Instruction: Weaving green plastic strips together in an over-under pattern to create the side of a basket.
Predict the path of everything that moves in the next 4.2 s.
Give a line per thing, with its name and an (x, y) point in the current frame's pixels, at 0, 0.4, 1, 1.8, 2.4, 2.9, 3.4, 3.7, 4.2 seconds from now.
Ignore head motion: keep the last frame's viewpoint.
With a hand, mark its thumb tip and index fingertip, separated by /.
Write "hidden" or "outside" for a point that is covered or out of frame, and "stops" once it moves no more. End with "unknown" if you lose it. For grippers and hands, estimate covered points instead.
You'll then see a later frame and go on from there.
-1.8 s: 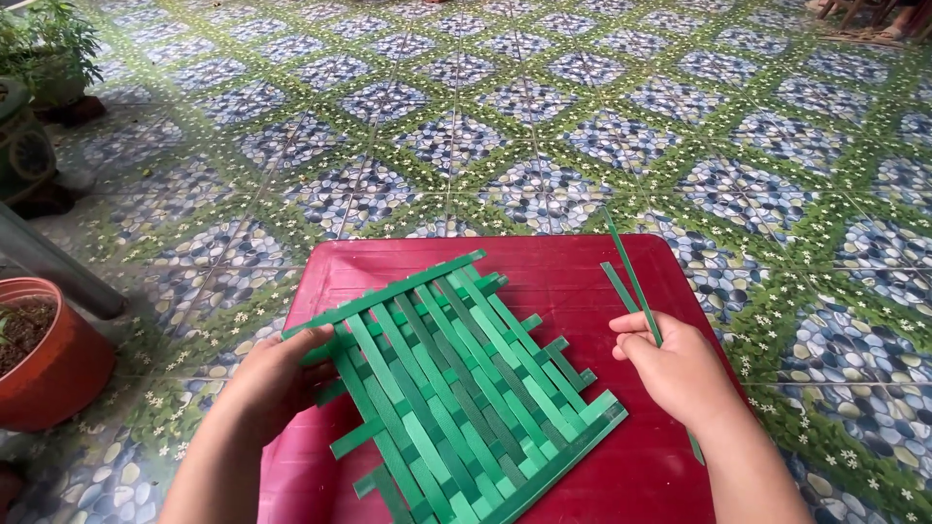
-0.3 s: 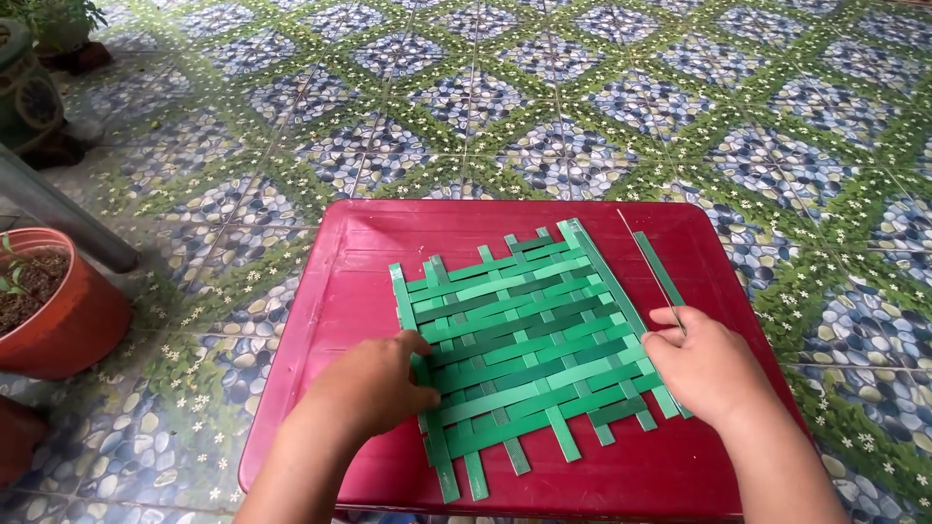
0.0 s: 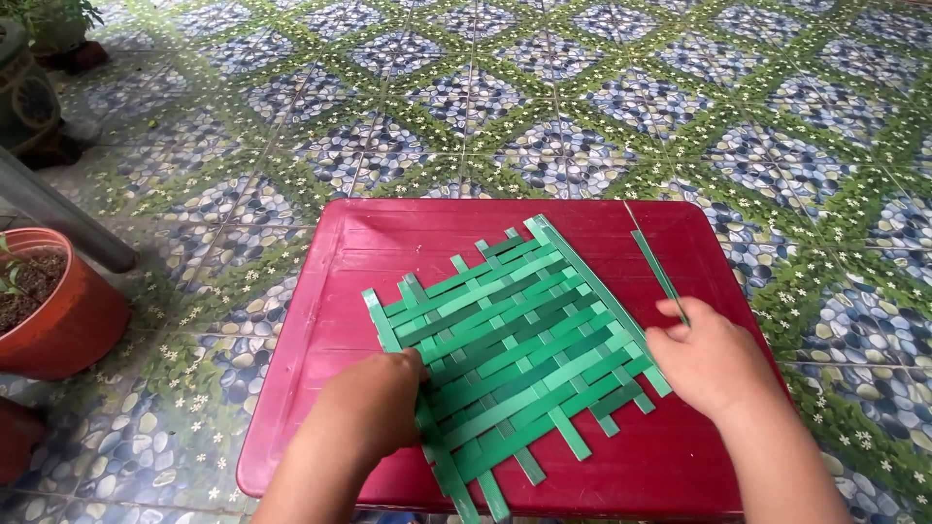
woven green strip panel: (513, 358) (517, 365) (516, 376) (499, 345) (500, 320) stops
green plastic strip: (676, 301) (688, 322) (684, 319) (672, 326) (629, 354) (638, 347) (633, 353) (624, 356) (629, 349)
left hand: (402, 430)/(408, 388) (396, 429)/(409, 402) (417, 460)/(424, 422) (473, 453)/(470, 434) (386, 389)/(396, 370) (369, 377)/(374, 343) (383, 394)/(398, 376) (400, 403)/(383, 392) (403, 403)/(393, 380)
right hand: (659, 332)/(656, 312) (678, 345)/(675, 333) (671, 346)/(674, 323) (653, 330)/(624, 320) (626, 407)/(626, 391) (619, 397)/(626, 369) (613, 395)/(621, 356) (609, 400)/(615, 359) (611, 399)/(614, 366)

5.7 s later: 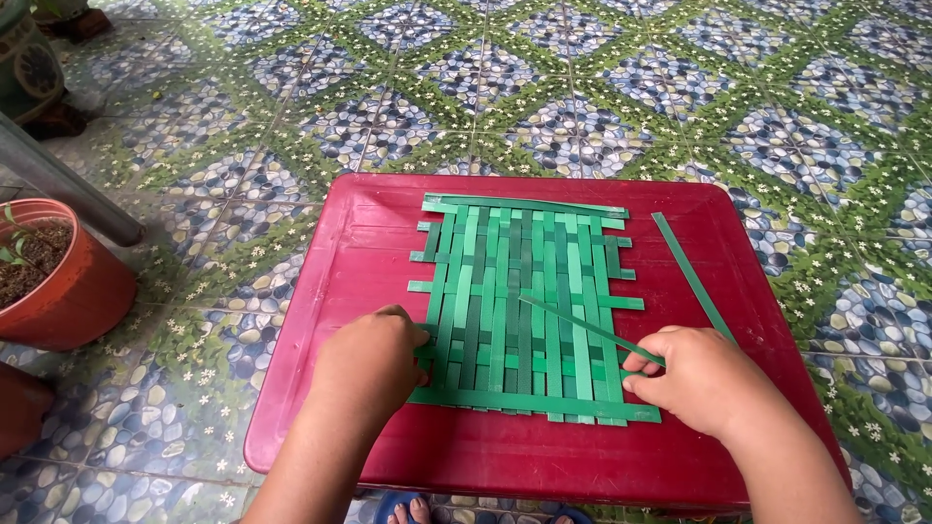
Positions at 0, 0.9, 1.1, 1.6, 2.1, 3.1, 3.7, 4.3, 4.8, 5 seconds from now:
woven green strip panel: (521, 303) (514, 294) (514, 293) (513, 292) (513, 291) (515, 291) (500, 274) (490, 264) stops
green plastic strip: (635, 349) (637, 342) (638, 340) (637, 337) (650, 328) (673, 327) (645, 328) (628, 328) stops
left hand: (416, 381)/(409, 359) (421, 377)/(415, 351) (419, 377)/(416, 351) (417, 373)/(417, 342) (415, 372)/(414, 336) (588, 420)/(598, 428) (582, 395)/(586, 401) (541, 365)/(540, 372) (523, 354)/(520, 362) (514, 349)/(509, 357)
right hand: (630, 383)/(641, 382) (629, 376)/(626, 337) (630, 375)/(622, 341) (628, 374)/(621, 331) (634, 356)/(631, 344) (650, 328)/(630, 328) (631, 338)/(614, 335) (610, 344)/(597, 337) (603, 345)/(592, 335) (593, 341)/(583, 330)

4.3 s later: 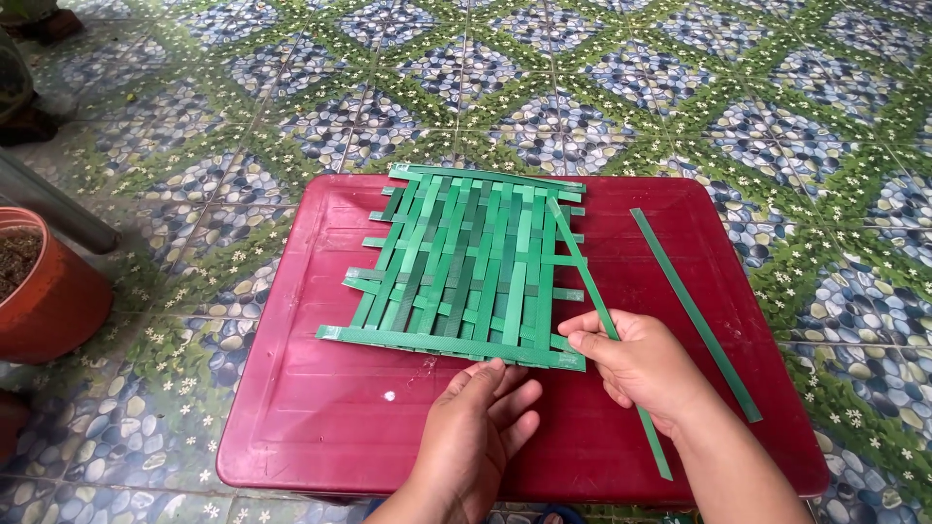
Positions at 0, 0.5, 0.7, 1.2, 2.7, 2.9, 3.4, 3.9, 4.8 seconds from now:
woven green strip panel: (469, 265) (467, 264) (466, 266) (467, 282) (456, 287) (456, 287) (451, 285) stops
green plastic strip: (609, 326) (609, 325) (607, 325) (613, 319) (700, 300) (700, 313) (715, 332) (712, 352) (720, 356)
left hand: (521, 367)/(521, 373) (504, 356)/(501, 364) (494, 351)/(489, 359) (502, 371)/(508, 375) (503, 366)/(510, 370) stops
right hand: (591, 343)/(579, 336) (584, 344)/(573, 334) (573, 340)/(564, 330) (572, 334)/(580, 330) (594, 343)/(598, 347) (593, 346)/(595, 349) (581, 351)/(583, 357) (570, 355)/(572, 363) (567, 357)/(569, 372)

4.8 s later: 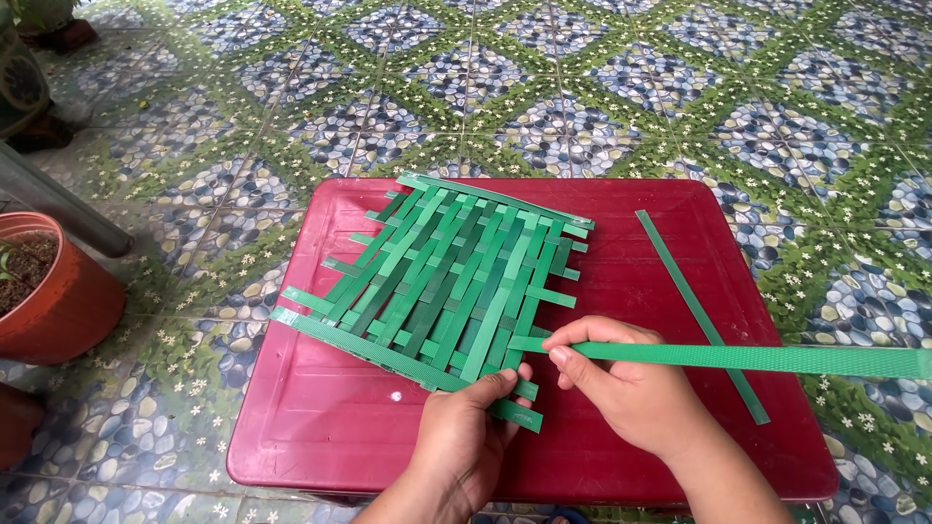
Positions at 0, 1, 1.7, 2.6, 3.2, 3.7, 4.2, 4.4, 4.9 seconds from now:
green plastic strip: (721, 357) (729, 327) (630, 275) (704, 361) (688, 372) (685, 371) (678, 373) (674, 374) (669, 379)
left hand: (511, 368)/(518, 372) (527, 382)/(534, 386) (529, 381)/(535, 385) (514, 368)/(520, 368) (510, 365)/(519, 362) (511, 363)/(517, 361) (465, 341)/(492, 338) stops
right hand: (568, 357)/(570, 372) (565, 362)/(567, 383) (543, 346)/(547, 372) (558, 351)/(541, 337) (554, 352)/(541, 337) (553, 354)/(540, 335) stops

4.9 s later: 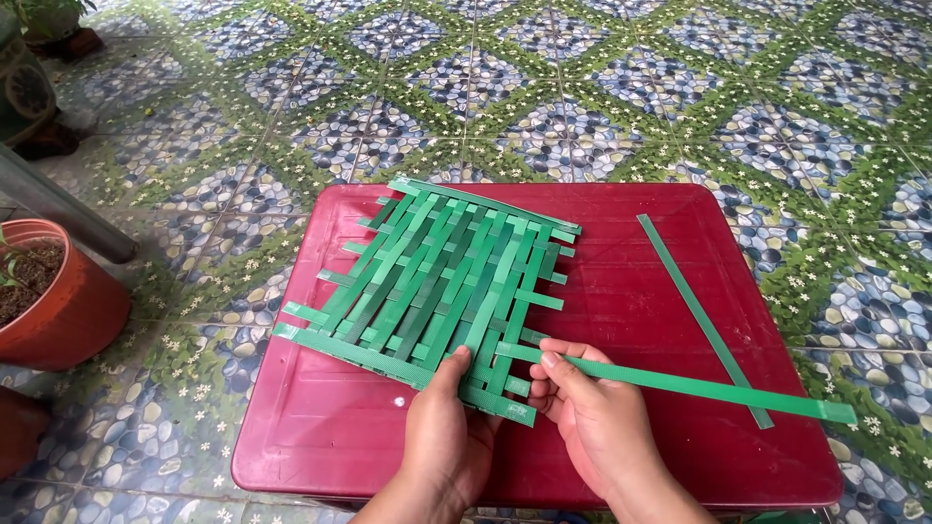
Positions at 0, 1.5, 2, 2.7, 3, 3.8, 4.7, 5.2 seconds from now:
woven green strip panel: (443, 291) (443, 292) (436, 292) (444, 295) (446, 296) (471, 299) (462, 293) (460, 292)
green plastic strip: (670, 383) (664, 384) (646, 387) (674, 375) (676, 370) (685, 404) (669, 401) (664, 410)
left hand: (470, 344)/(495, 342) (472, 346)/(493, 342) (474, 344)/(494, 342) (488, 350)/(506, 347) (491, 349)/(507, 346) (501, 349)/(514, 344) (491, 350)/(502, 346) (493, 352)/(503, 346)

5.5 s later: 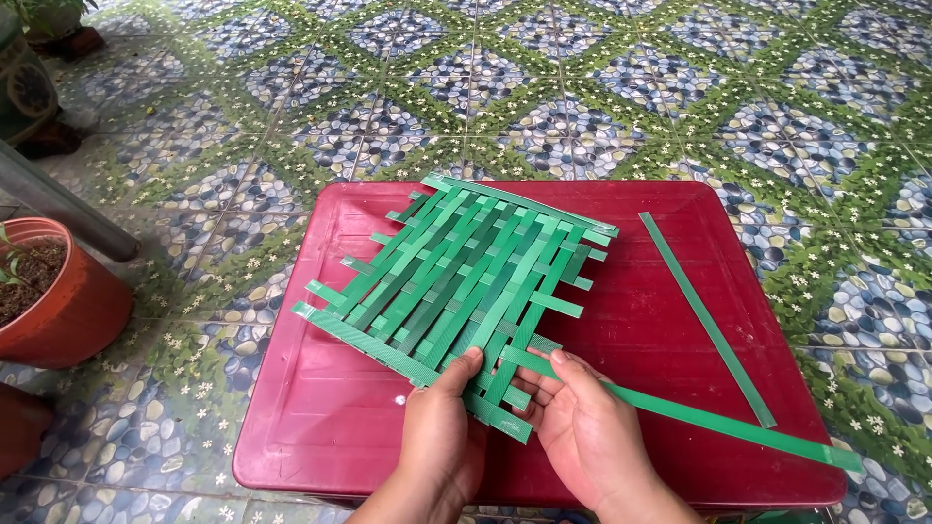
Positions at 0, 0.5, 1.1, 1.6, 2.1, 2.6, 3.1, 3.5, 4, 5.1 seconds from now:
woven green strip panel: (463, 291) (462, 292) (470, 294) (464, 292) (489, 284) (549, 268) (621, 251) (542, 253) stops
green plastic strip: (670, 409) (696, 407) (717, 391) (762, 315) (743, 248) (758, 238) (808, 241) (779, 226) (864, 190) (863, 187)
left hand: (497, 350)/(505, 344) (503, 349)/(510, 343) (509, 354)/(514, 346) (512, 351)/(514, 344) (493, 345)/(499, 336) (481, 267)/(456, 261) (507, 194)/(474, 177) (357, 182)/(309, 114) (357, 226)/(377, 229) (369, 238)/(391, 254)
right hand: (559, 356)/(542, 341) (575, 347)/(556, 332) (593, 340)/(571, 324) (653, 329)/(627, 314) (679, 312)/(654, 293) (700, 291)/(684, 261) (742, 269)/(734, 253) (701, 278)/(681, 269) (757, 245)/(741, 260) (745, 252)/(749, 258)

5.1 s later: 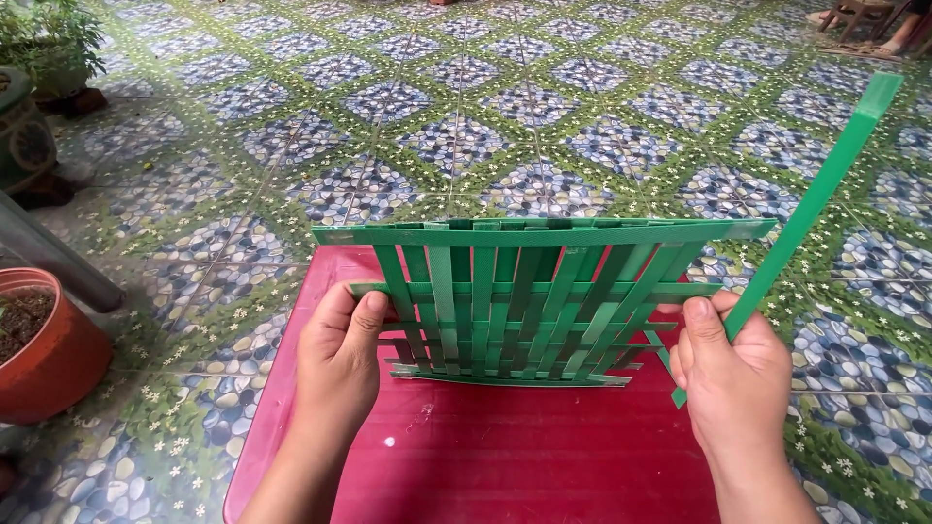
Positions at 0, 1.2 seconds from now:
green plastic strip: (781, 253) (738, 265)
right hand: (697, 305)/(701, 310) (681, 313)/(682, 324)

